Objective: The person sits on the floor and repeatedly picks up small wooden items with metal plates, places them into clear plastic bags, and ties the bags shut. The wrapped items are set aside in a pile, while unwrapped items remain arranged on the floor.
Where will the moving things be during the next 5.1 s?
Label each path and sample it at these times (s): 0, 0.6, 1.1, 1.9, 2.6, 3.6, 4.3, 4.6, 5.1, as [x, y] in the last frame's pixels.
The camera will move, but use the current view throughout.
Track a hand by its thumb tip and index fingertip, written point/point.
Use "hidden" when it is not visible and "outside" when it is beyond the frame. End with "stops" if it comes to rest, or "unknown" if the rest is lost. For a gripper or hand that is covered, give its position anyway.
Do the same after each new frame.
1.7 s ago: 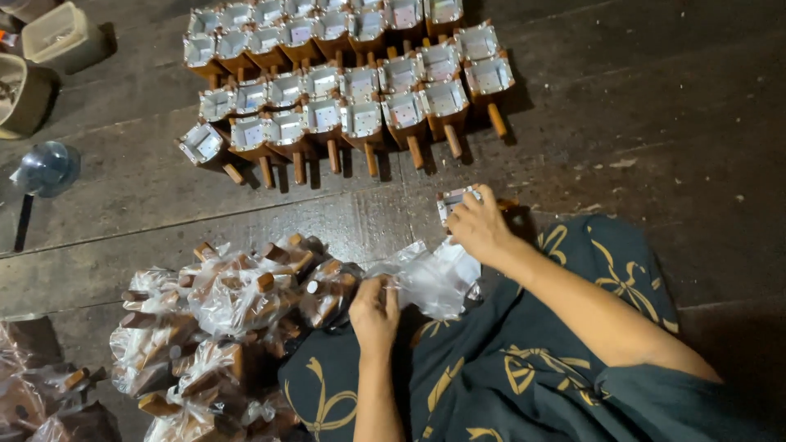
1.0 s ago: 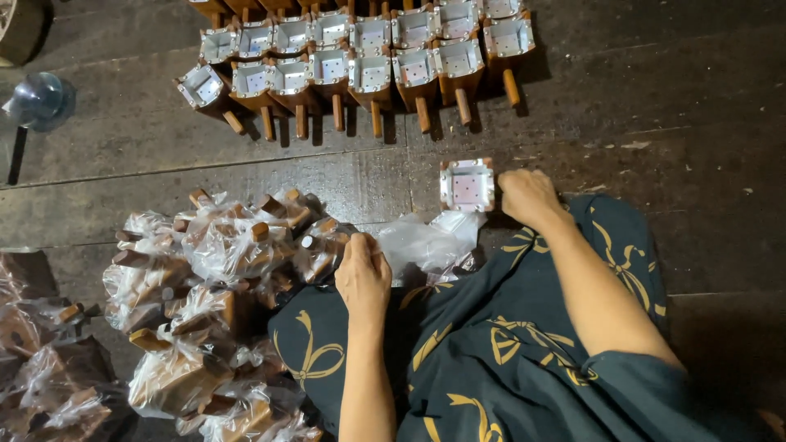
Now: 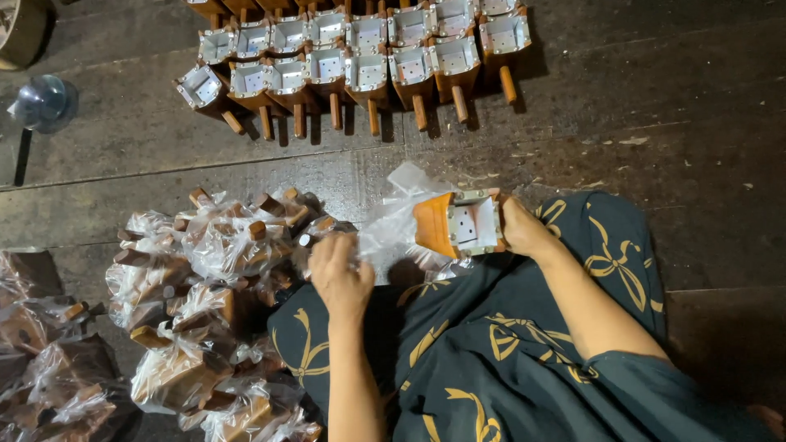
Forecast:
wooden mold with metal plate and handle: [458, 225] [433, 228] [415, 245] [405, 237] [425, 238] [440, 241] [451, 233] [452, 238] [448, 243]
clear plastic bag: [393, 233] [387, 229] [391, 247] [401, 223] [417, 240] [428, 245] [454, 228] [448, 235] [445, 240]
left hand: [358, 256]/[357, 242] [392, 250]/[388, 249] [404, 267]/[402, 273] [426, 269]/[369, 251] [427, 270]/[390, 258] [398, 251]/[369, 235] [428, 227]/[431, 235] [406, 225]/[414, 227] [426, 226]/[420, 217]
right hand: [477, 251]/[481, 197] [456, 237]/[455, 220] [452, 241]/[442, 228] [431, 239]/[453, 217] [452, 235]/[440, 215] [473, 238]/[488, 208] [490, 172]/[476, 179] [461, 197]/[463, 193] [447, 206]/[444, 205]

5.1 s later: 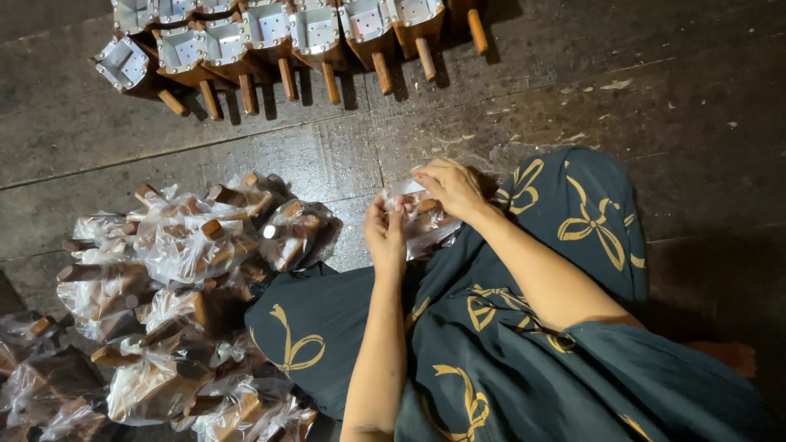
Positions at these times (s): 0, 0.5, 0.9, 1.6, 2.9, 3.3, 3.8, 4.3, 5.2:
left hand: [398, 203]/[391, 193] [418, 211]/[403, 184] [407, 203]/[387, 184] [400, 207]/[399, 188] [385, 210]/[391, 211] [384, 196]/[389, 195] [383, 197]/[388, 195] [414, 204]/[401, 191] [407, 188]/[398, 178]
right hand: [419, 177]/[416, 176] [408, 192]/[405, 197] [410, 183]/[405, 179] [410, 205]/[403, 200] [446, 180]/[445, 181] [423, 190]/[414, 177] [438, 210]/[425, 195] [428, 196]/[420, 177] [431, 175]/[421, 163]

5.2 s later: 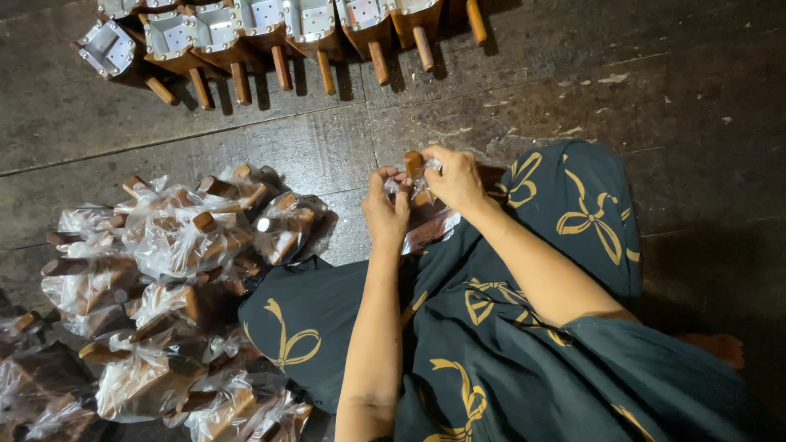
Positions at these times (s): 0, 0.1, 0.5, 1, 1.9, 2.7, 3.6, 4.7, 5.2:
wooden mold with metal plate and handle: [424, 203] [425, 202] [427, 209] [426, 205] [426, 216] [423, 218] [422, 218] [421, 213] [238, 290]
clear plastic bag: [425, 209] [426, 208] [427, 208] [426, 205] [425, 215] [422, 218] [419, 217] [422, 216] [241, 285]
left hand: [404, 182]/[396, 173] [403, 182]/[395, 172] [391, 193]/[399, 175] [390, 187]/[380, 177] [420, 182]/[404, 166] [402, 180]/[394, 168] [392, 188]/[388, 178] [431, 208]/[429, 199] [239, 319]/[221, 304]
right hand: [429, 169]/[419, 157] [433, 170]/[421, 156] [437, 160]/[432, 156] [431, 163]/[431, 152] [404, 170]/[398, 161] [425, 186]/[419, 193] [428, 185]/[413, 191] [462, 138]/[457, 136] [465, 133]/[462, 134]

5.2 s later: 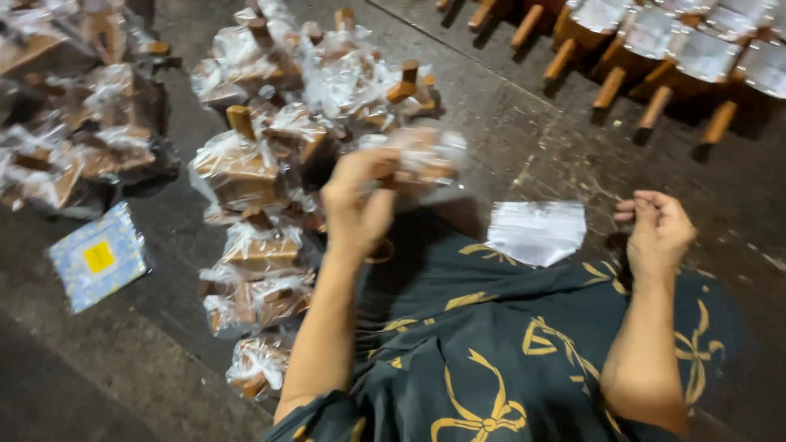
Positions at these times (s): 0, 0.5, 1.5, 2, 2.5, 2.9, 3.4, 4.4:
wooden mold with metal plate and handle: [418, 162] [309, 201] [172, 308] [260, 283] [309, 236] stops
clear plastic bag: [422, 160] [313, 197] [171, 301] [262, 278] [311, 232] stops
clear plastic bag: hidden hidden hidden hidden hidden hidden [534, 211] [552, 212]
stack of clear plastic bags: [536, 231] [536, 231] [536, 231] [536, 231] [536, 231] [536, 231] [547, 227] [530, 182]
left hand: [390, 184]/[396, 161] [299, 202]/[294, 189] [123, 314]/[111, 305] [233, 278]/[227, 261] [305, 210]/[295, 195] [511, 214]/[519, 201] [506, 216]/[516, 208] [546, 230]/[553, 205]
right hand: [643, 198]/[637, 197] [617, 224]/[633, 204] [484, 203]/[482, 191] [469, 200]/[464, 193] [543, 190]/[536, 193] [624, 180]/[619, 172] [536, 226]/[538, 196] [569, 189]/[569, 193]

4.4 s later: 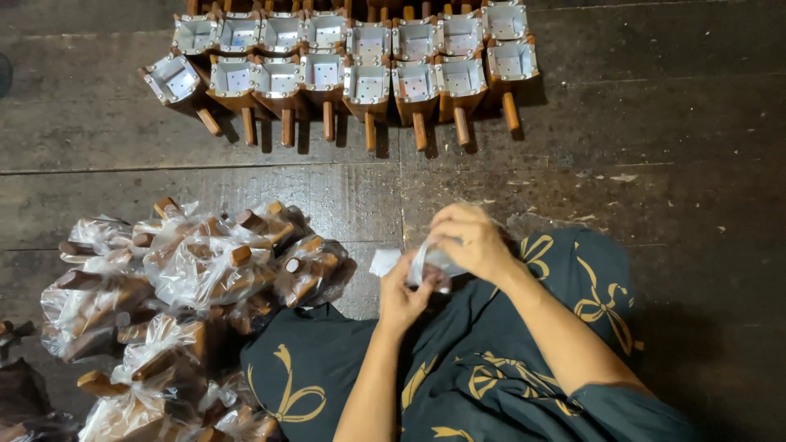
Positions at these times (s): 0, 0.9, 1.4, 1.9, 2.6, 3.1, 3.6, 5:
clear plastic bag: [432, 263] [456, 235] [431, 227] [353, 221] [392, 271] [416, 209] [403, 218] [395, 237]
stack of clear plastic bags: [393, 262] [393, 262] [411, 257] [426, 253] [486, 221] stops
left hand: [440, 276]/[430, 255] [428, 292]/[426, 287] [397, 248]/[389, 244] [323, 246]/[327, 246] [370, 250]/[372, 238] [396, 247]/[384, 241] [403, 249]/[378, 227] [345, 247]/[345, 247]
right hand: [430, 240]/[432, 243] [516, 178]/[516, 171] [489, 182]/[502, 165] [414, 295]/[401, 270] [390, 266]/[390, 243] [405, 234]/[410, 233] [394, 244]/[397, 237] [445, 216]/[429, 218]

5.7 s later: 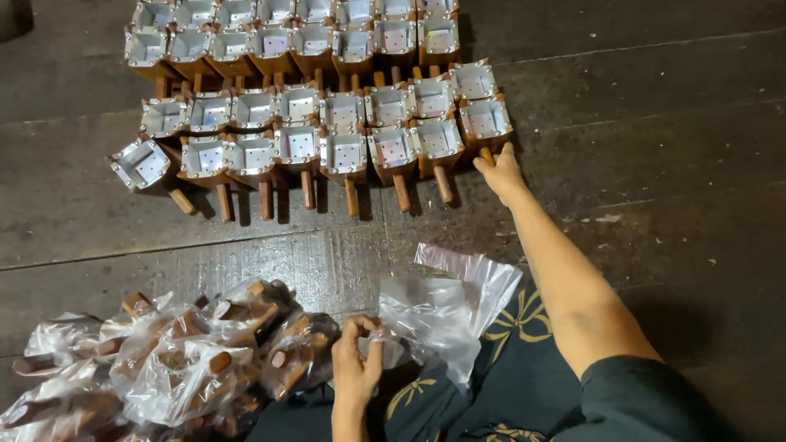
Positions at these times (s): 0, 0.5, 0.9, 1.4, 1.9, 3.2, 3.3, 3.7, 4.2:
clear plastic bag: [427, 322] [423, 323] [395, 325] [380, 307] [404, 288] [405, 332] [417, 330] stops
wooden mold with metal plate and handle: [485, 125] [503, 139] [446, 326] [423, 376] [424, 339] [400, 341] [413, 337] [411, 349] [414, 344]
left hand: [377, 330]/[373, 334] [377, 328]/[375, 334] [362, 325]/[362, 332] [377, 347]/[379, 356] [385, 354]/[386, 355] [396, 385]/[382, 357] [396, 367]/[380, 347] [390, 363]/[389, 365] [390, 372]/[387, 364]
right hand: [475, 158]/[513, 142] [506, 173]/[526, 154] [503, 348]/[484, 314] [468, 373]/[432, 315] [465, 353]/[448, 292] [444, 331]/[459, 281] [466, 332]/[481, 305] [497, 292]/[485, 290] [480, 337]/[485, 328]

